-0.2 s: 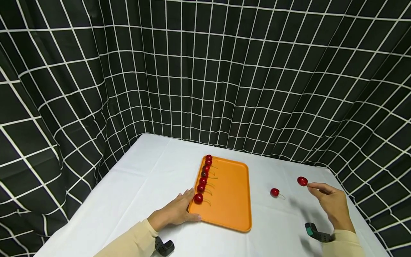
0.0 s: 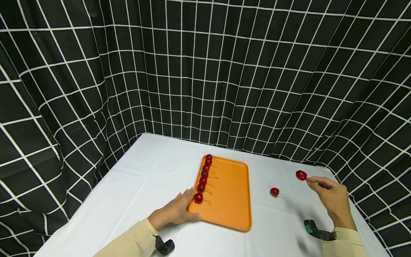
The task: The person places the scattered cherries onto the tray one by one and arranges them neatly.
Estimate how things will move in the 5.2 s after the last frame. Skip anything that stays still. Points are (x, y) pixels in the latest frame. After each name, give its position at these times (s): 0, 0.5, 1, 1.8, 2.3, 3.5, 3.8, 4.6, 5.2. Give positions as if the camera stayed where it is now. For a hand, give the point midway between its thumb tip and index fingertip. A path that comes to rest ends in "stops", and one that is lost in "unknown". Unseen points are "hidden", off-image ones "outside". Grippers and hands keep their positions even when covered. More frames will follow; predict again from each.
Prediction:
red cherry with stem: (301, 175) (285, 164) (241, 171) (202, 195) (198, 203) stops
right hand: (311, 181) (296, 171) (252, 176) (213, 198) (208, 205) (211, 201) (226, 184) (276, 155) (297, 169)

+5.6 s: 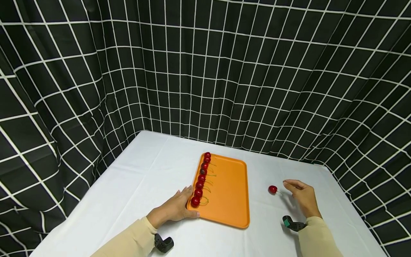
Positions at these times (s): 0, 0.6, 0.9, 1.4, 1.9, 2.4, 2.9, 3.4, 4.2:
red cherry with stem: (273, 189) (273, 189) (273, 189) (282, 176) (286, 158) (260, 157) (227, 173) (202, 197) hidden
right hand: (288, 182) (283, 192) (284, 193) (293, 177) (297, 161) (272, 161) (239, 177) (214, 198) unknown

